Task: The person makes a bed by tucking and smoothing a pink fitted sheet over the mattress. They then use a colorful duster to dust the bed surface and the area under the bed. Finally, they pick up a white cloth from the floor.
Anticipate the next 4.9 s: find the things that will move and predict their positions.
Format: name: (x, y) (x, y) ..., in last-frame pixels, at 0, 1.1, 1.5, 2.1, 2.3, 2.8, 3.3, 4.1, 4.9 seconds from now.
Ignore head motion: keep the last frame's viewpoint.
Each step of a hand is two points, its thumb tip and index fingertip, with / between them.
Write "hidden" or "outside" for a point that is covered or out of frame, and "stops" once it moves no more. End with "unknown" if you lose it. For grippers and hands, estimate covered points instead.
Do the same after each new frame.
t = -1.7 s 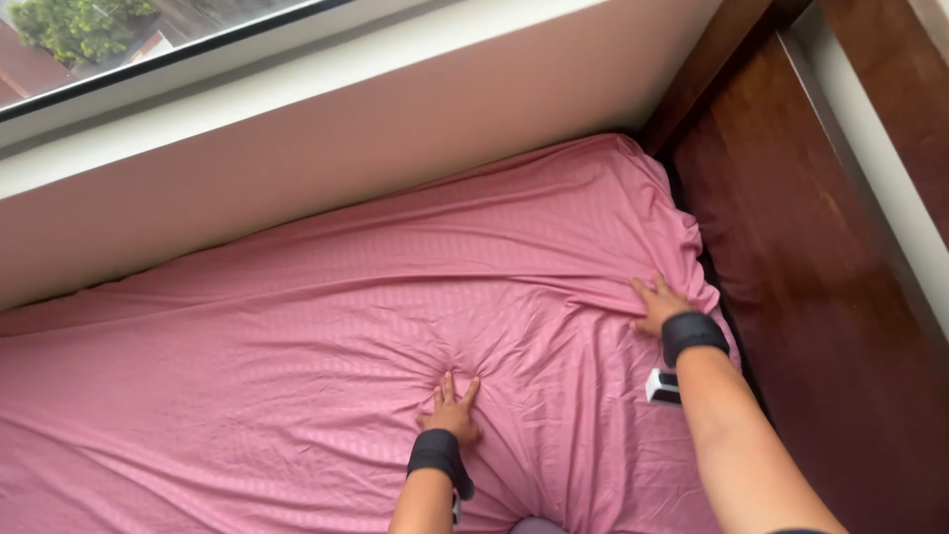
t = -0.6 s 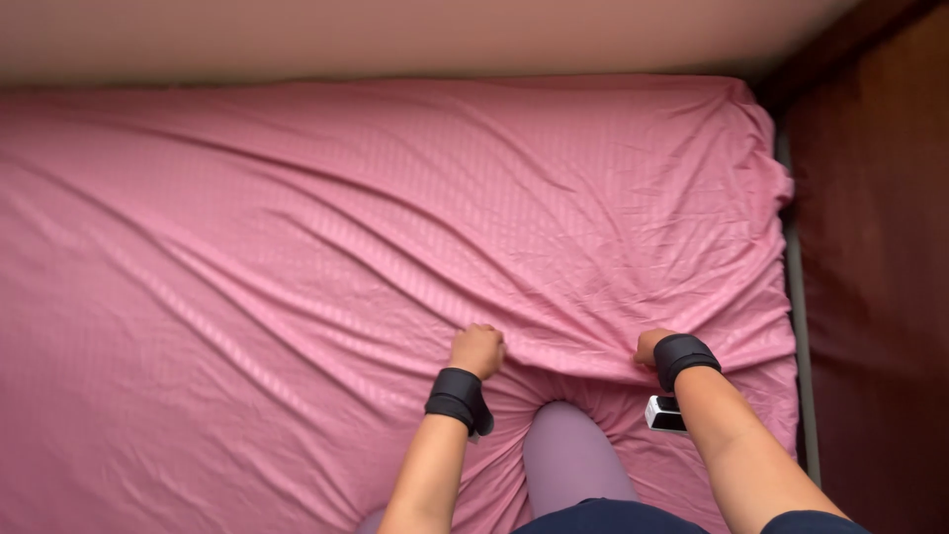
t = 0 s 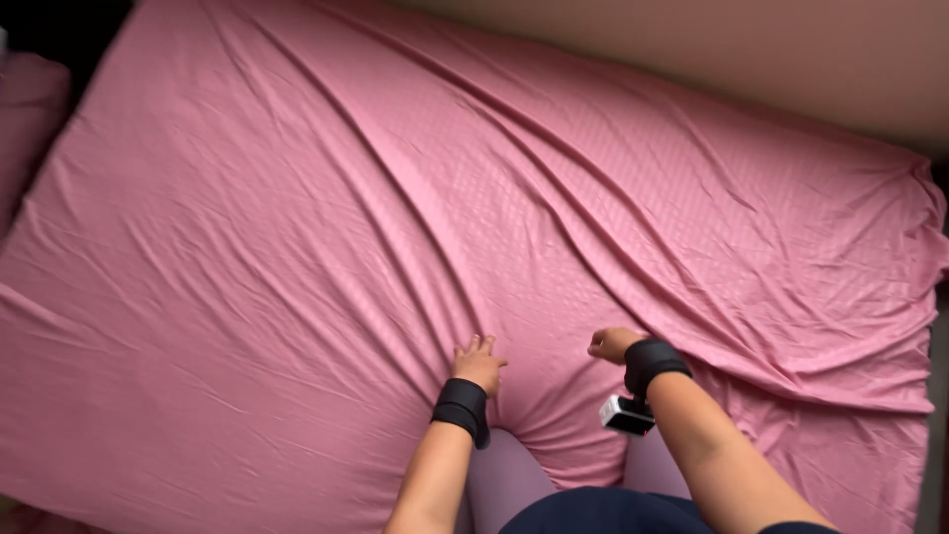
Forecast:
pink fitted sheet: (467, 267) (540, 244) (562, 289) (503, 381) (481, 378) (463, 370) (419, 385) (428, 415) (336, 458)
left hand: (497, 378)/(504, 363) (574, 396)/(586, 401) (581, 397)/(584, 374) (507, 518)/(510, 498) outside outside outside outside outside
right hand: (590, 351)/(593, 347) (618, 513)/(629, 497) outside/(633, 530) outside outside outside outside outside outside

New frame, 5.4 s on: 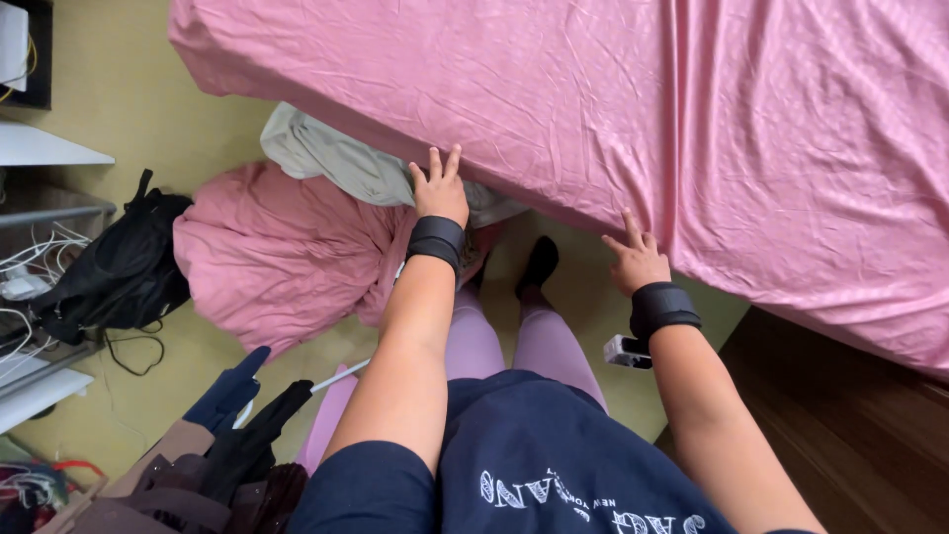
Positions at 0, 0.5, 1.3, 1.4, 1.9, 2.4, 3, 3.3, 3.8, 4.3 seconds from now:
pink fitted sheet: (697, 82) (690, 63) (615, 34) (607, 19) (574, 8) outside outside outside outside outside
left hand: (456, 190)/(449, 183) (445, 182)/(441, 166) (407, 163)/(403, 162) (402, 161)/(403, 146) (343, 158)/(339, 135) (309, 104)/(305, 90) (247, 101)/(235, 91) (257, 83)/(256, 79) (250, 81)/(246, 61) (301, 140)/(301, 142)
right hand: (615, 271)/(604, 238) (606, 257)/(612, 223) (515, 231)/(507, 195) (512, 225)/(510, 191) (461, 238)/(460, 218) (481, 236)/(470, 208) (513, 238)/(506, 207) (470, 220)/(454, 183) (430, 176)/(421, 149) (453, 213)/(437, 181)

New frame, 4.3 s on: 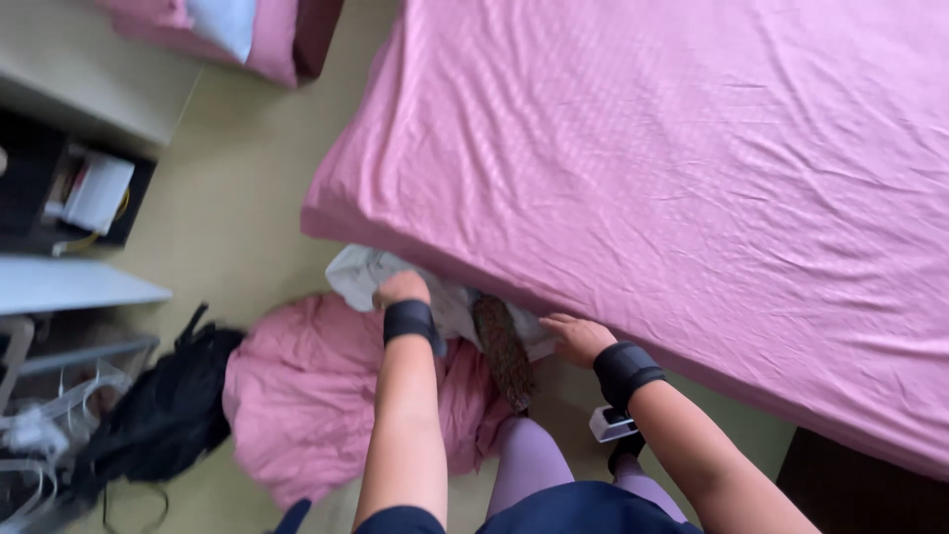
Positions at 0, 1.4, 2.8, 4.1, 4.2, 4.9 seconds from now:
pink fitted sheet: (697, 156) (697, 156) (697, 156) (804, 200) (800, 199) (810, 215)
left hand: (410, 284)/(406, 285) (841, 423)/(834, 406) outside outside outside outside
right hand: (557, 348)/(539, 319) outside outside outside outside outside

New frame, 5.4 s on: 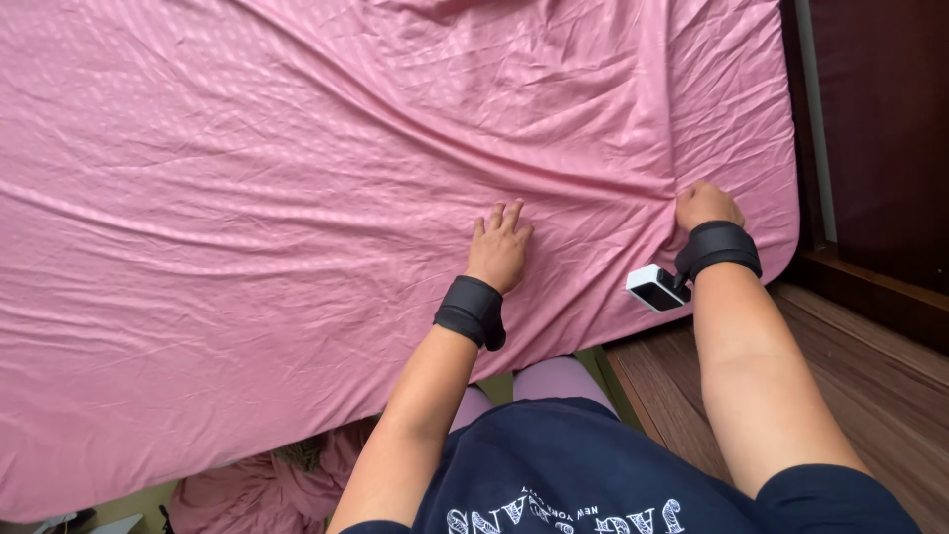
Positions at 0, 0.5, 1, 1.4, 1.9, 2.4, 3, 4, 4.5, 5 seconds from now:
pink fitted sheet: (326, 185) (332, 182) (326, 182) (324, 190) (306, 210) (279, 140) stops
colorful fluffy duster: (297, 452) (297, 452) (297, 452) (297, 452) (297, 452) (297, 452) (297, 452) (297, 452) (271, 431) outside
left hand: (516, 246)/(528, 227) (520, 240)/(529, 226) (522, 239)/(529, 224) (492, 342)/(502, 339) (465, 429)/(474, 402) (305, 495)/(303, 480) outside/(315, 530) (304, 492)/(312, 486) (314, 460)/(316, 448) outside
right hand: (687, 190)/(691, 192) (735, 180)/(747, 179) (801, 216)/(802, 211) (676, 219)/(687, 208) (530, 330)/(538, 321) (439, 387)/(440, 374) (393, 438)/(393, 427) (306, 526)/(298, 504) (333, 504)/(329, 480) outside/(272, 512)

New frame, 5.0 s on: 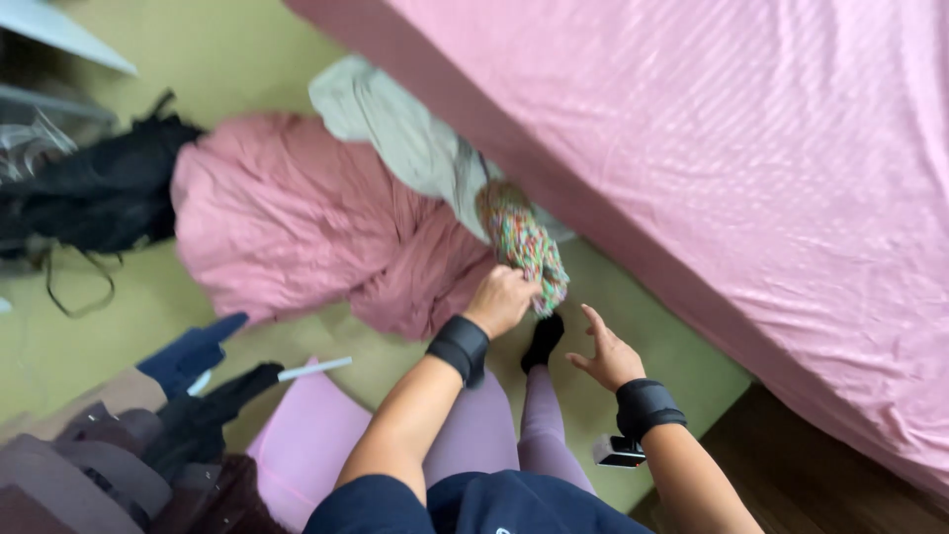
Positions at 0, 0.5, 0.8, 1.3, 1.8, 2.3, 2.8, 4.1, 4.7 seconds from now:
colorful fluffy duster: (522, 246) (609, 363) (636, 360) (652, 318) (833, 332) (757, 167) outside outside outside
left hand: (529, 296)/(536, 292) (576, 357)/(607, 325) (488, 344)/(496, 276) (481, 311)/(476, 297) (633, 334)/(640, 322) (605, 214)/(585, 210) (352, 50)/(347, 69) (452, 120)/(441, 121) (300, 163)/(296, 172)
right hand: (570, 358)/(587, 304) (627, 342)/(630, 327) (659, 398)/(674, 364) (741, 407)/(759, 382) (803, 364)/(825, 342) (769, 345)/(785, 327) (729, 282)/(730, 274) (692, 274)/(691, 268) (699, 280)/(700, 273)

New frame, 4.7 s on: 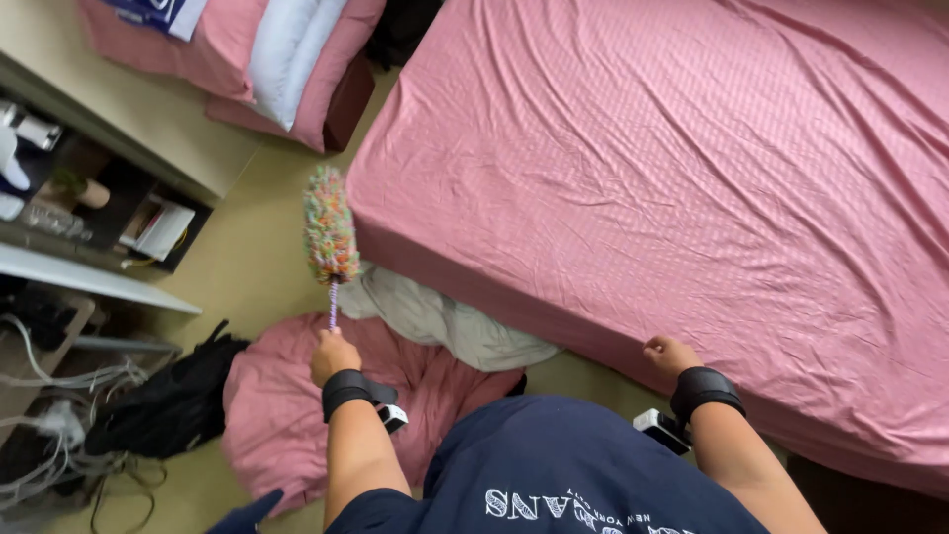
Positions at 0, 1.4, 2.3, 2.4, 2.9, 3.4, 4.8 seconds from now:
colorful fluffy duster: (329, 227) (260, 172) (316, 104) (333, 137) outside (376, 35) outside
left hand: (340, 325)/(336, 334) (214, 273)/(212, 279) (206, 142)/(206, 144) (237, 137)/(239, 139) (239, 19)/(237, 23) (295, 32)/(292, 33) outside
right hand: (644, 349)/(645, 345) (452, 273)/(457, 269) (423, 235)/(432, 236) (423, 231)/(431, 230) (405, 194)/(413, 199) (394, 228)/(404, 237) (406, 183)/(414, 193)

